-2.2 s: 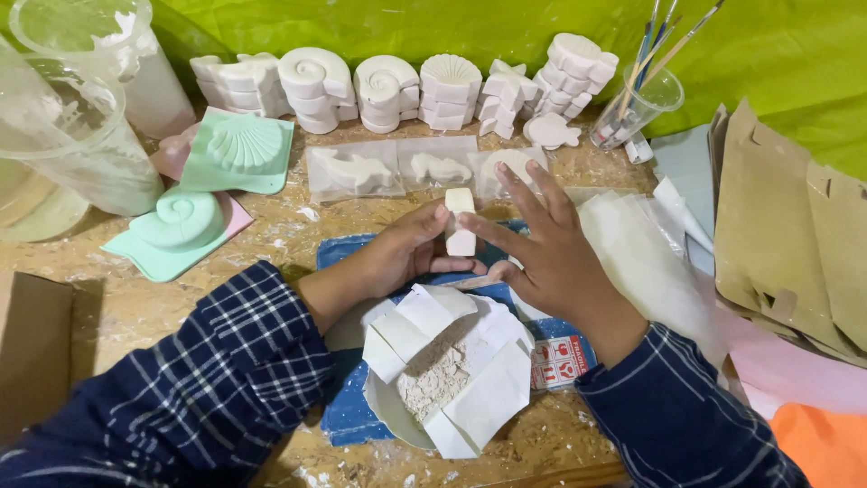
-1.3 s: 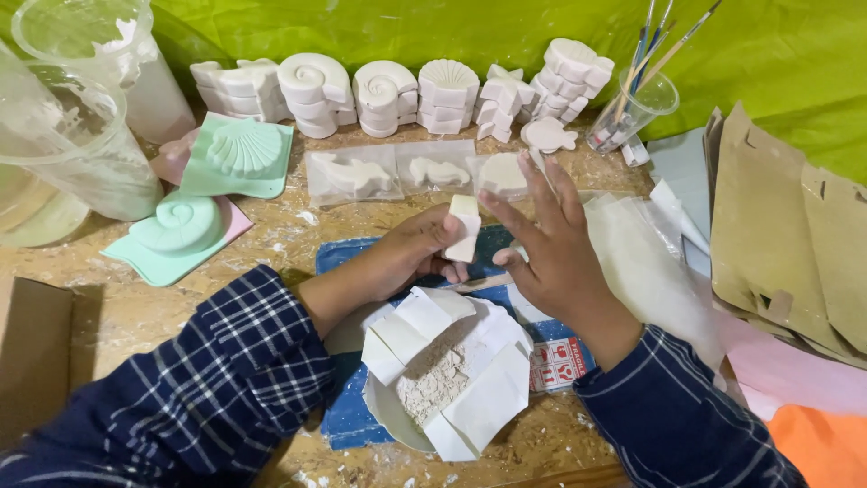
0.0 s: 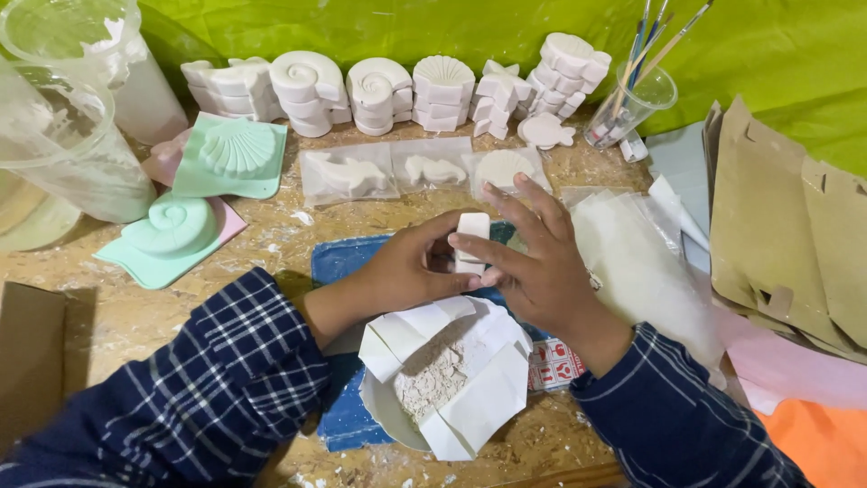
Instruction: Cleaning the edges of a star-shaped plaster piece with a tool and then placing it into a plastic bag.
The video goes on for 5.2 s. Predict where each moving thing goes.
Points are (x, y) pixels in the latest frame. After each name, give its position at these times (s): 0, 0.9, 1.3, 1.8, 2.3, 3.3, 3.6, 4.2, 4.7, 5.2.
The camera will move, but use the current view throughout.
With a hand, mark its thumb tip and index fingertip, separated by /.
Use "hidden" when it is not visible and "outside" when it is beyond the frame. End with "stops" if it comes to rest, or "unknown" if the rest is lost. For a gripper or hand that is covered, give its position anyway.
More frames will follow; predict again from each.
white star-shaped plaster piece: (471, 243) (468, 247) (462, 232) (461, 230) (460, 229) (466, 240) (471, 244) (472, 248) (468, 237) (466, 236)
left hand: (479, 283)/(485, 212) (478, 279)/(484, 221) (473, 265)/(477, 211) (473, 264)/(473, 210) (475, 266)/(474, 204) (481, 285)/(478, 204) (484, 286)/(487, 211) (481, 284)/(485, 214) (478, 276)/(479, 205) (478, 275)/(477, 203)
right hand: (477, 281)/(454, 242) (487, 284)/(461, 216) (525, 286)/(465, 251) (501, 287)/(459, 236) (503, 261)/(477, 204) (488, 285)/(459, 230) (515, 277)/(488, 233) (507, 293)/(486, 255) (520, 297)/(480, 253) (516, 262)/(487, 192)

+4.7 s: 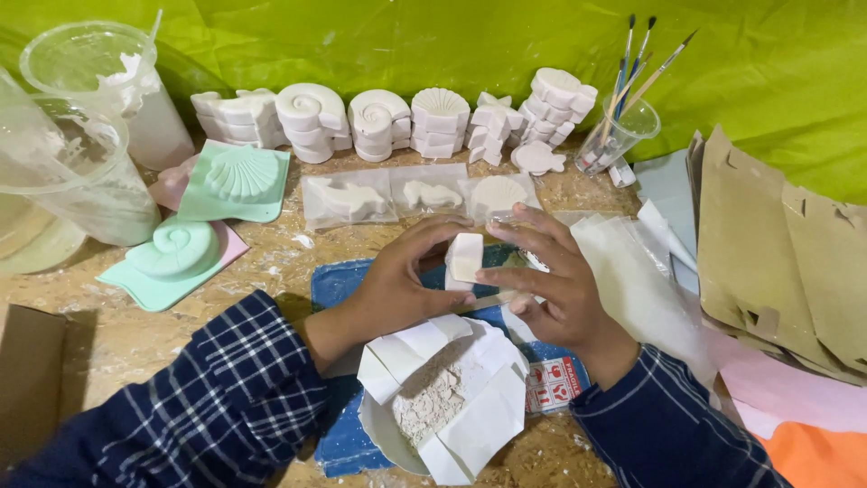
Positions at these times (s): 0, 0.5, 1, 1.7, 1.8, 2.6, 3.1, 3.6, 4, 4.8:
white star-shaped plaster piece: (465, 260) (463, 260) (464, 265) (461, 270) (459, 269) (461, 275) (461, 276) (459, 274) (467, 279) (462, 272)
left hand: (476, 298)/(475, 229) (476, 297)/(473, 228) (477, 302)/(472, 235) (475, 288)/(475, 242) (472, 284)/(472, 242) (472, 290)/(478, 248) (475, 292)/(479, 250) (473, 287)/(476, 242) (466, 287)/(473, 222) (474, 289)/(475, 241)
right hand: (516, 319)/(477, 276) (511, 284)/(483, 218) (484, 297)/(462, 236) (472, 286)/(472, 262) (486, 278)/(490, 260) (510, 285)/(488, 209) (484, 327)/(454, 263) (502, 297)/(486, 270) (457, 317)/(468, 247) (518, 302)/(499, 276)

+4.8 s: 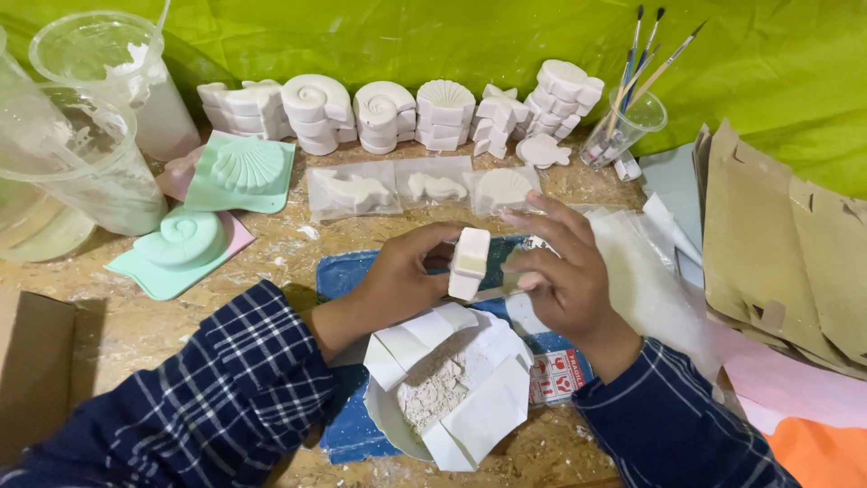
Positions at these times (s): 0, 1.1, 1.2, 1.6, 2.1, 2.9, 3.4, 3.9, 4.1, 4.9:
white star-shaped plaster piece: (469, 263) (437, 220) (434, 215) (427, 211) (459, 239) (478, 242) (505, 203) (494, 205) (497, 236) (530, 282)
clear plastic bag: hidden (607, 290) (609, 284) (675, 221) (607, 277) (474, 387) (481, 352) (473, 335) (471, 351) (478, 321)
left hand: (480, 280)/(482, 233) (459, 250)/(445, 185) (456, 250)/(440, 181) (437, 228)/(417, 170) (466, 226)/(483, 186) (489, 292)/(510, 280) (462, 249)/(490, 237) (462, 242)/(476, 229) (475, 260)/(482, 252) (463, 254)/(448, 245)
right hand: (524, 292)/(505, 267) (590, 247)/(588, 216) (603, 224)/(605, 206) (754, 168)/(760, 173) (712, 154)/(707, 125) (519, 208)/(486, 187) (541, 215)/(522, 195) (495, 234)/(504, 187) (489, 258)/(491, 201) (523, 275)/(505, 214)

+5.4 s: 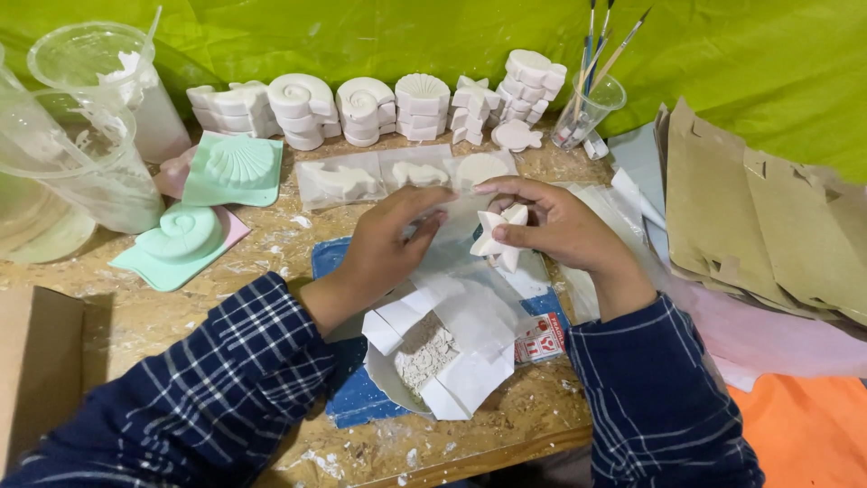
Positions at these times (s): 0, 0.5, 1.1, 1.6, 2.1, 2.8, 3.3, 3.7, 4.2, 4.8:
white star-shaped plaster piece: (500, 236) (500, 240) (494, 239) (489, 241) (496, 206) (470, 217) (461, 219) (469, 207) (456, 224) (439, 201)
clear plastic bag: (467, 278) (474, 282) (477, 270) (478, 256) (474, 257) (471, 264) (478, 271) (478, 258) (469, 263) (452, 262)
left hand: (440, 216)/(454, 191) (439, 220)/(458, 207) (446, 235)/(452, 229) (420, 188)/(410, 205) (417, 219)/(433, 190) (438, 235)/(458, 192) (453, 251)/(453, 196) (442, 223)/(432, 191) (426, 206)/(428, 210) (389, 187)/(398, 189)
right hand: (492, 236)/(480, 190) (488, 237)/(478, 201) (480, 238)/(477, 207) (476, 247)/(473, 214) (493, 224)/(506, 162) (466, 233)/(458, 205) (454, 234)/(459, 200) (467, 220)/(469, 192) (455, 229)/(450, 203) (466, 208)/(464, 190)

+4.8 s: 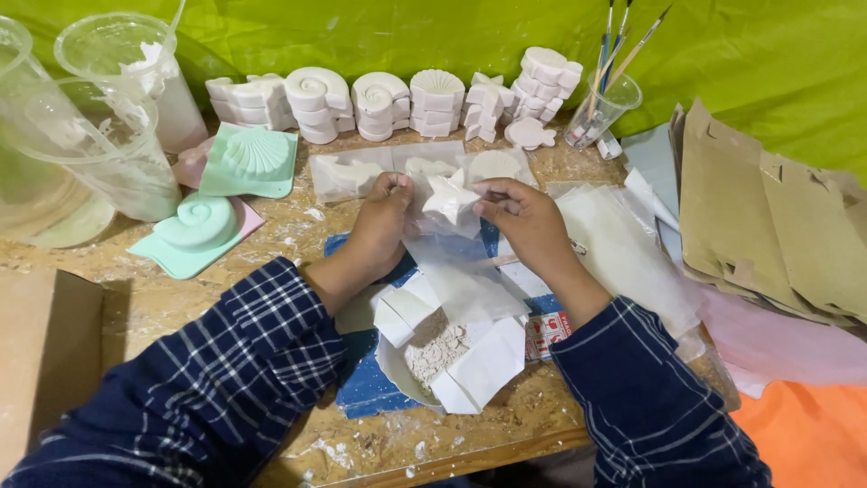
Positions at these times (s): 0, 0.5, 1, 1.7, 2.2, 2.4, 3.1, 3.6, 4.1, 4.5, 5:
white star-shaped plaster piece: (451, 197) (454, 206) (455, 219) (454, 227) (468, 212) (470, 238) (458, 227) (476, 208) (477, 220) (475, 222) (466, 222)
clear plastic bag: (463, 258) (438, 289) (444, 284) (449, 283) (468, 267) (467, 275) (445, 271) (457, 246) (461, 249) stops
left hand: (402, 181)/(411, 184) (417, 185)/(424, 188) (416, 190)/(420, 190) (409, 193)/(413, 193) (435, 190)/(447, 195) (448, 198)/(459, 201) (441, 178)/(450, 175) (427, 162)/(450, 181) (450, 205)/(462, 219) (458, 191)/(469, 204) (448, 194)/(454, 202)
right hand: (479, 203)/(476, 185) (489, 197)/(491, 199) (497, 192)/(496, 203) (473, 215)/(479, 196) (494, 190)/(500, 188) (489, 193)/(495, 196) (477, 214)/(475, 208) (499, 192)/(493, 186) (514, 194)/(514, 205) (516, 185)/(510, 191) (488, 204)/(488, 185)

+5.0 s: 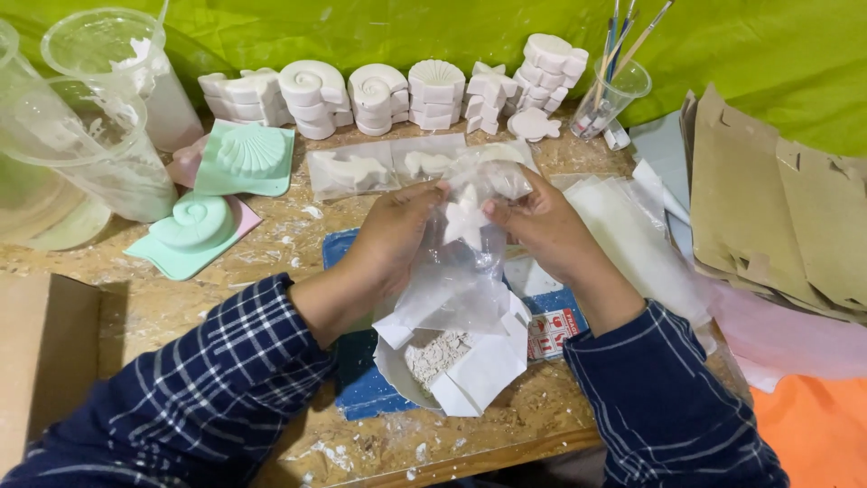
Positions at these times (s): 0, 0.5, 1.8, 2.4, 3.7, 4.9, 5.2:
white star-shaped plaster piece: (465, 220) (488, 246) (486, 226) (491, 253) (457, 257) (486, 217) (480, 244)
clear plastic bag: (461, 251) (489, 244) (480, 246) (495, 256) (468, 228) (497, 202) (492, 208)
left hand: (445, 192)/(452, 200) (465, 199)/(475, 201) (479, 209)/(475, 203) (488, 220)/(484, 215) (454, 188)/(448, 179) (491, 222)/(458, 171) (496, 208)/(483, 199)
right hand: (488, 201)/(488, 180) (509, 198)/(508, 191) (500, 187)/(497, 185) (523, 173)/(512, 183) (485, 229)/(473, 221) (501, 186)/(502, 174) (483, 195)/(482, 186)

